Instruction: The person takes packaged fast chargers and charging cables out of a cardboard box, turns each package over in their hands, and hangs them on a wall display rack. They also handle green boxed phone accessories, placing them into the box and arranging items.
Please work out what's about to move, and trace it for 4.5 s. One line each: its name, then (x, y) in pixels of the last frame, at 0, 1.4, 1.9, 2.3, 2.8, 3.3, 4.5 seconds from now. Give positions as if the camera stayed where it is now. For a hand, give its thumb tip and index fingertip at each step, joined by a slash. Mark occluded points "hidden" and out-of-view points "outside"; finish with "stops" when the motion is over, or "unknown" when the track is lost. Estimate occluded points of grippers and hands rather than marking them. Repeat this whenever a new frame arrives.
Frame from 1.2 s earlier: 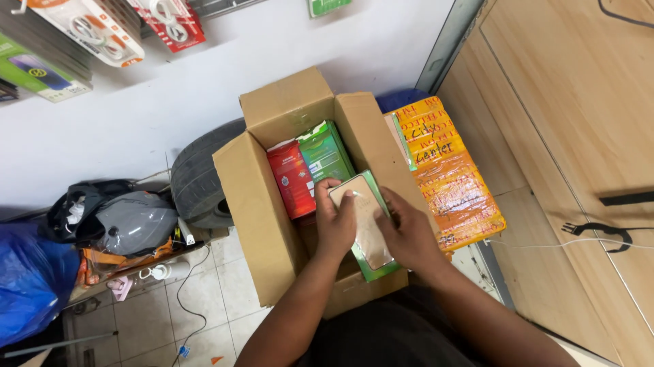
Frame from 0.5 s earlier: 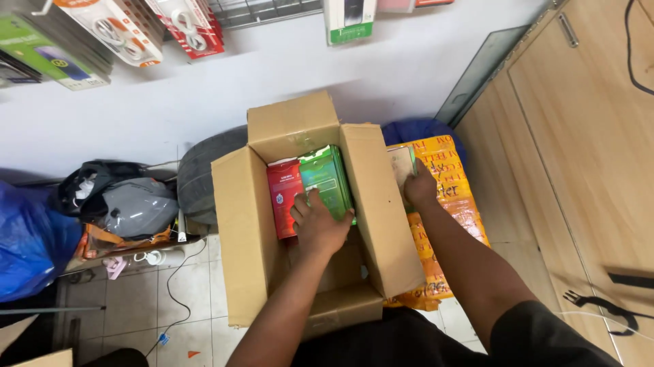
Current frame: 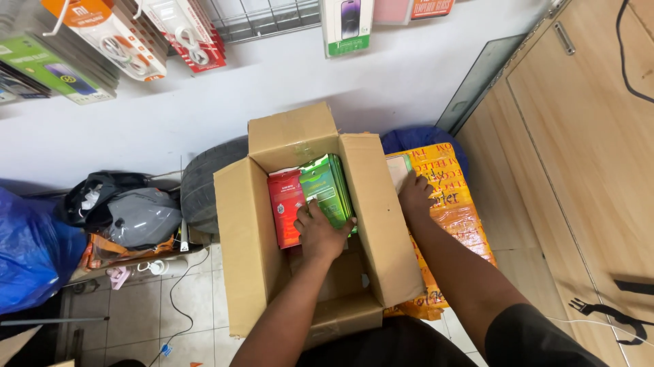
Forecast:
green screen protector pack: (399, 175) (409, 200) (409, 200) (409, 200) (409, 200) (409, 200) hidden
green screen protector pack: (322, 189) (322, 189) (324, 193) (356, 190) (383, 231) (381, 242) (388, 238)
left hand: (353, 222)/(311, 197) (351, 229)/(317, 197) (335, 222)/(313, 196) (347, 236)/(353, 201) (389, 259)/(357, 205) (379, 255)/(360, 228) (395, 263)/(359, 211)
right hand: (392, 190)/(415, 170) (411, 223)/(431, 209) (423, 237)/(434, 222) (421, 222)/(430, 195) (405, 227)/(392, 217) (433, 248)/(444, 234) (435, 231)/(436, 210)

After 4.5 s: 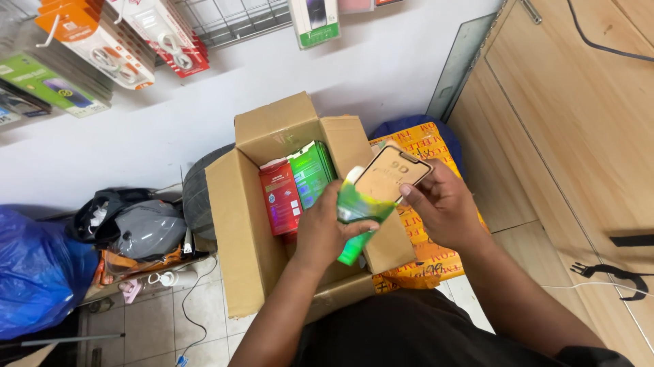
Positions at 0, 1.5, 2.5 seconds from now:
green screen protector pack: (368, 202) (365, 191) (379, 161)
left hand: (376, 224)/(339, 178) (336, 181)/(311, 155) (337, 198)/(307, 183)
right hand: (407, 188)/(407, 168) (384, 196)/(397, 200) (369, 175)/(392, 166)

